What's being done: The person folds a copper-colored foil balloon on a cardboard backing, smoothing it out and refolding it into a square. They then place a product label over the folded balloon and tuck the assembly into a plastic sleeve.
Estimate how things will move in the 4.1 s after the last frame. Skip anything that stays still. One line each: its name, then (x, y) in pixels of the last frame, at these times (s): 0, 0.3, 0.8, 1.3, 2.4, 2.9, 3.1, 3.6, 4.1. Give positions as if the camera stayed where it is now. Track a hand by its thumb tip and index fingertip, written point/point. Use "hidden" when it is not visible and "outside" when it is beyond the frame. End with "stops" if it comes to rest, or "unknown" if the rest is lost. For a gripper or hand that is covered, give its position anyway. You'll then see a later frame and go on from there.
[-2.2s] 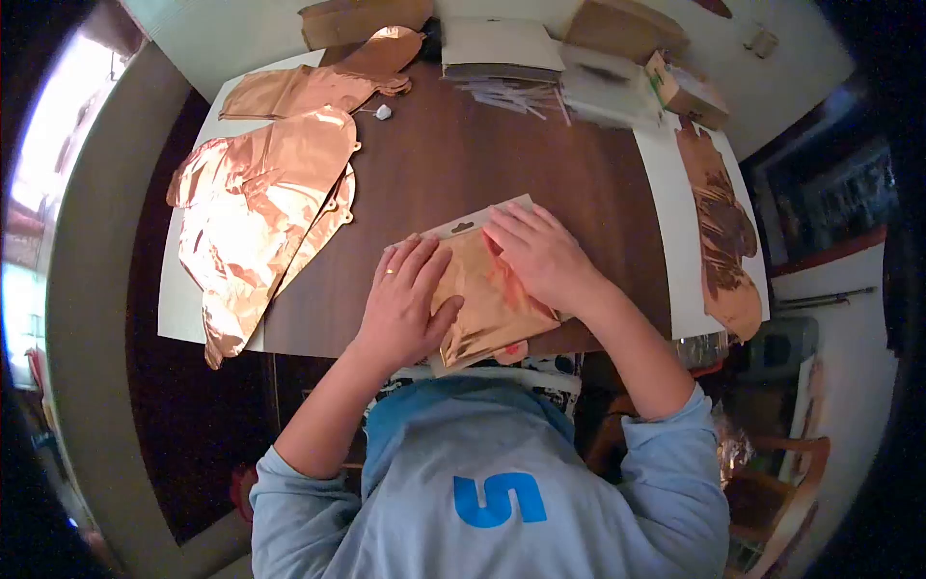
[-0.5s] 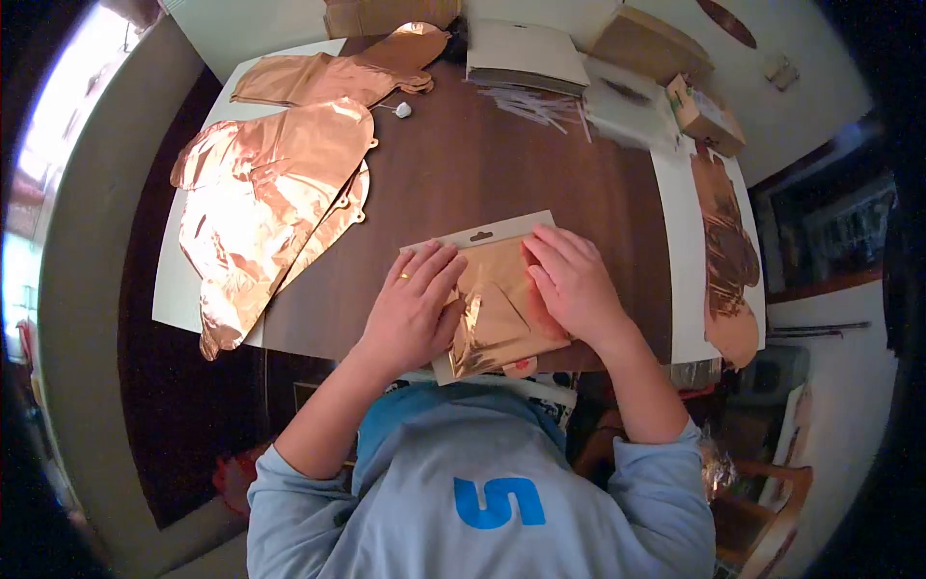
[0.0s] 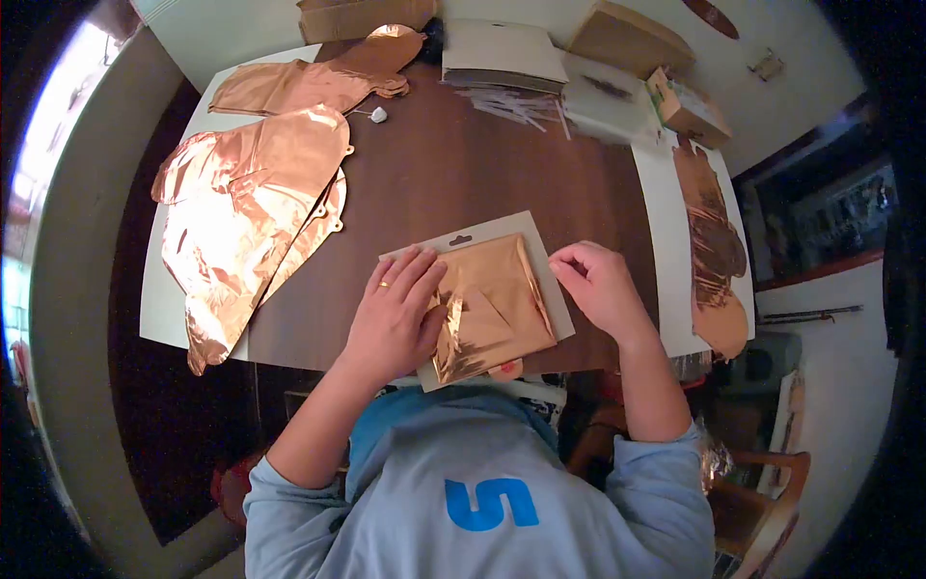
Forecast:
copper foil balloon: (483, 305) (478, 305) (475, 311) (484, 308) (483, 305) (488, 294) (500, 268) (482, 270) (486, 281)
cardboard backing card: (479, 298) (476, 304) (476, 304) (476, 304) (480, 306) (483, 312) (484, 307) (482, 335) (484, 337)
left hand: (439, 310)/(442, 265) (425, 300)/(436, 260) (411, 297)/(429, 250) (422, 302)/(439, 262) (451, 378)/(465, 351) (451, 329)/(460, 294) (427, 333)/(424, 281) (422, 363)/(425, 322) (449, 378)/(463, 342)
right hand: (556, 265)/(557, 258) (545, 353)/(535, 320) (538, 363)/(525, 343) (529, 369)/(516, 345) (527, 371)/(518, 336) (539, 328)/(526, 310) (595, 242)/(585, 226) (524, 358)/(514, 330) (525, 382)/(532, 351)

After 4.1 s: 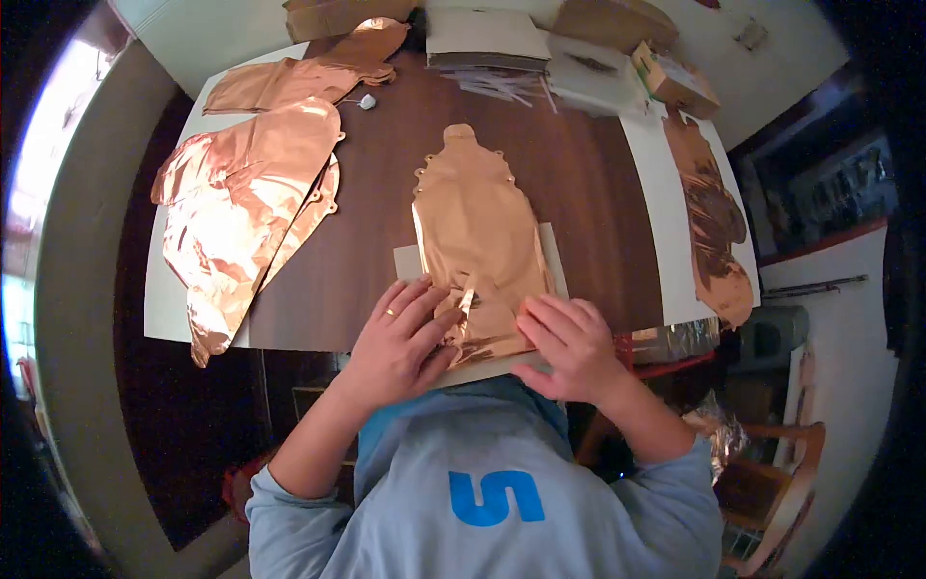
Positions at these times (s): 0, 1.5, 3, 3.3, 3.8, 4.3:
left hand: (447, 350)/(459, 312) (494, 375)/(495, 306) unknown
right hand: (525, 350)/(529, 317) (514, 240)/(531, 245) (534, 266)/(547, 271) (535, 264)/(544, 277) (536, 265)/(541, 275) (529, 311)/(544, 317)

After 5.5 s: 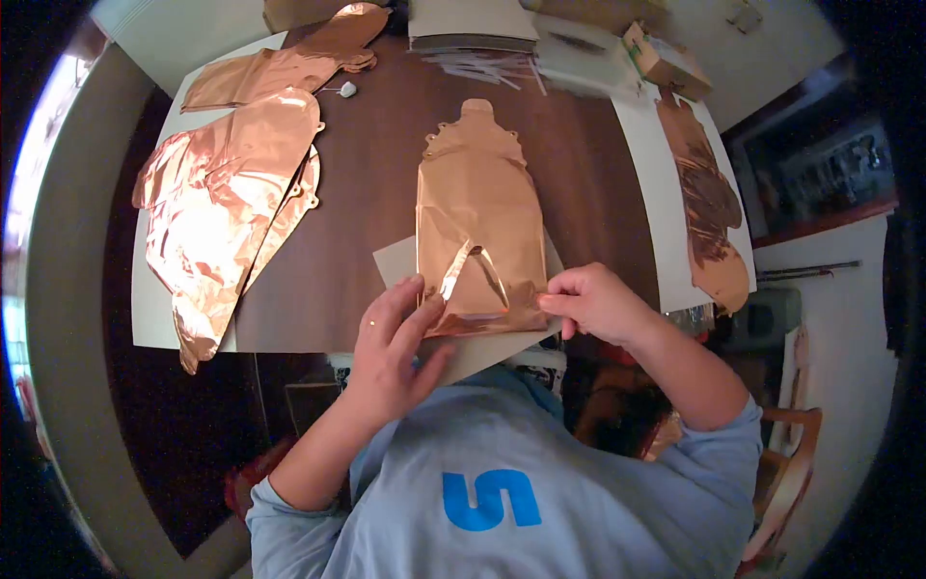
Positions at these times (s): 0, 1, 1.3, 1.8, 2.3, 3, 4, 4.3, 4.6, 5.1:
copper foil balloon: (480, 226) (490, 221) (482, 224) (476, 223) (479, 220) (478, 216) (475, 211) stops
left hand: (445, 349)/(438, 300) (441, 336)/(419, 302) (447, 340)/(433, 318) (448, 334)/(449, 334) (435, 329)/(446, 320) (433, 303)/(441, 316) (438, 325)/(437, 323) stops
right hand: (538, 301)/(546, 314) (553, 292)/(551, 305) (554, 293)/(553, 306) (549, 305)/(549, 309) (546, 304)/(544, 315) (553, 291)/(550, 304) (553, 295)/(553, 302) (551, 283)/(549, 295) stops

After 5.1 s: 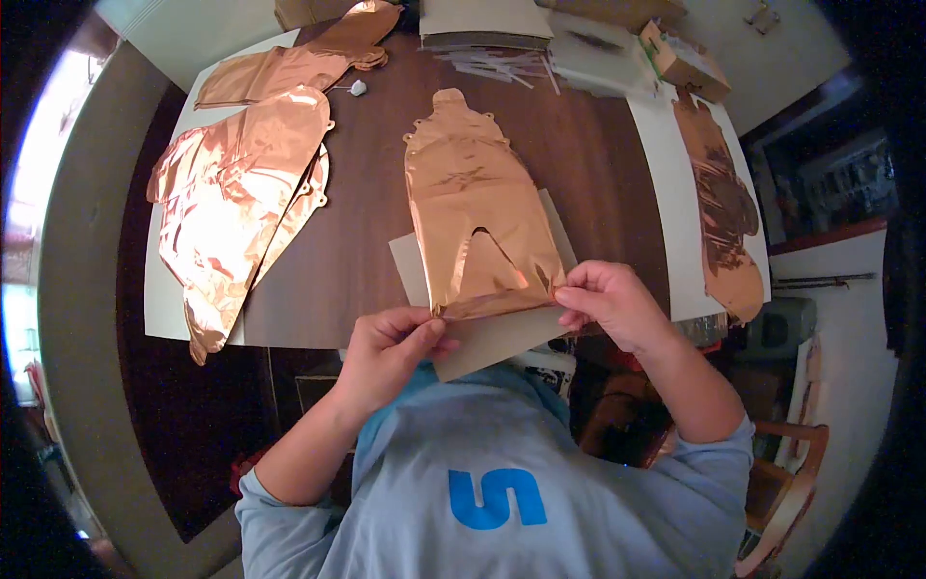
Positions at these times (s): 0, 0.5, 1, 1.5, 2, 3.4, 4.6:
copper foil balloon: (476, 210) (464, 212) (473, 216) (472, 213) (469, 209) (455, 216) (458, 215)
left hand: (437, 324)/(447, 323) (442, 332)/(446, 321) (446, 332)/(445, 322) (434, 327)/(433, 317) (435, 325)/(433, 309) (433, 325)/(432, 322) (425, 342)/(430, 303)
right hand: (557, 291)/(559, 295) (559, 282)/(560, 281) (559, 290)/(559, 290) (548, 295)/(550, 301) (548, 288)/(550, 296) (541, 292)/(553, 291) (539, 304)/(530, 274)

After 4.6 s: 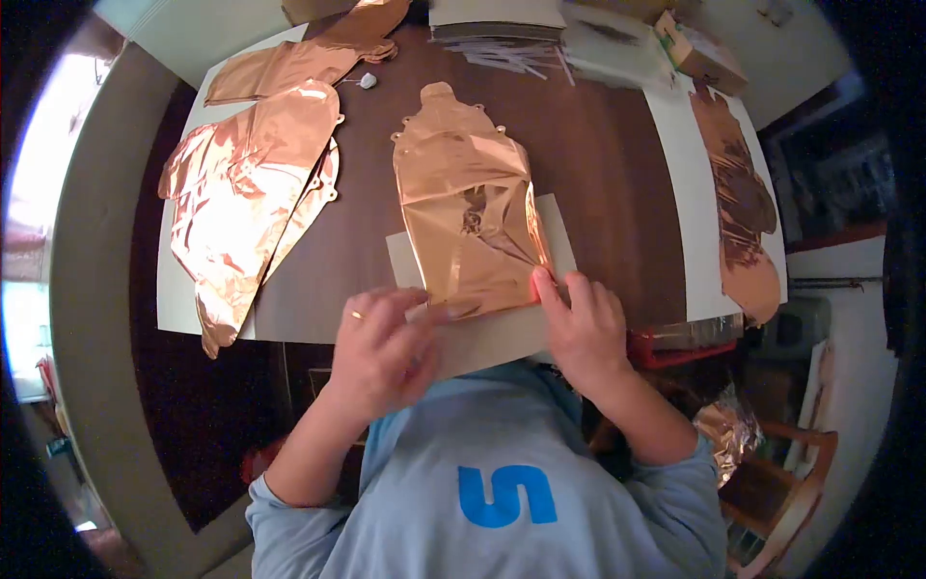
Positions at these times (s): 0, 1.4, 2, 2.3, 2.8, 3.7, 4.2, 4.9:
left hand: (434, 340)/(439, 300) (422, 345)/(415, 326) (431, 317)/(430, 324) (433, 324)/(427, 330) (439, 317)/(429, 333) (437, 347)/(437, 322) (495, 344)/(509, 261) (501, 248)/(517, 172)
right hand: (552, 302)/(543, 271) (485, 367)/(464, 312) (483, 367)/(464, 309) unknown

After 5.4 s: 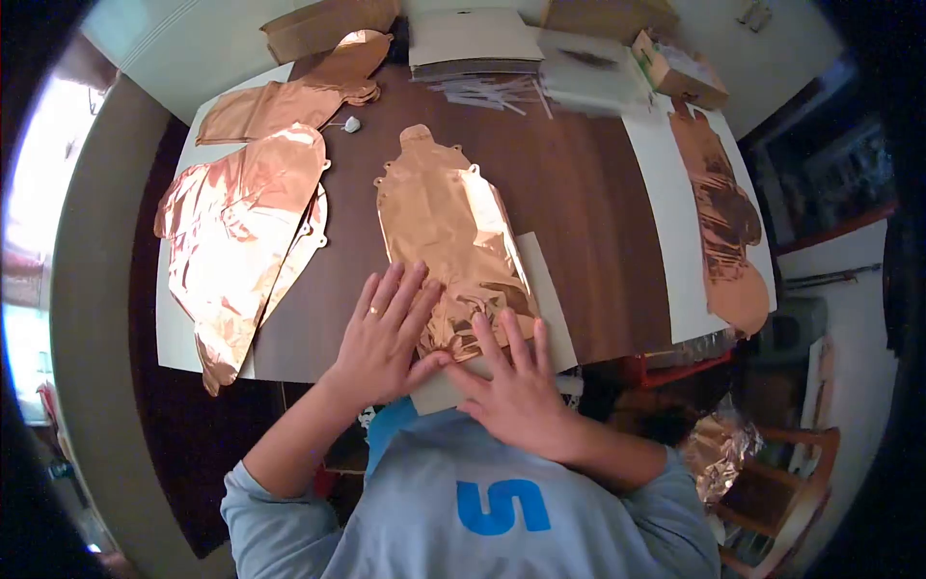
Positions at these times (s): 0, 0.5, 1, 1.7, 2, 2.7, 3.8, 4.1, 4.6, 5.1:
copper foil balloon: (450, 246) (444, 244) (453, 246) (445, 245) (446, 246) (455, 246) (457, 248) (462, 248) (471, 251) (474, 264)
left hand: (447, 357)/(432, 281) (515, 372)/(484, 286) unknown
right hand: (462, 408)/(444, 360) (507, 368)/(492, 321) (500, 233)/(527, 234) (492, 234)/(497, 231) (484, 240)/(483, 235) (492, 224)/(493, 224) (547, 337)/(542, 307) (538, 362)/(533, 320) (494, 408)/(497, 342) (497, 401)/(500, 342)

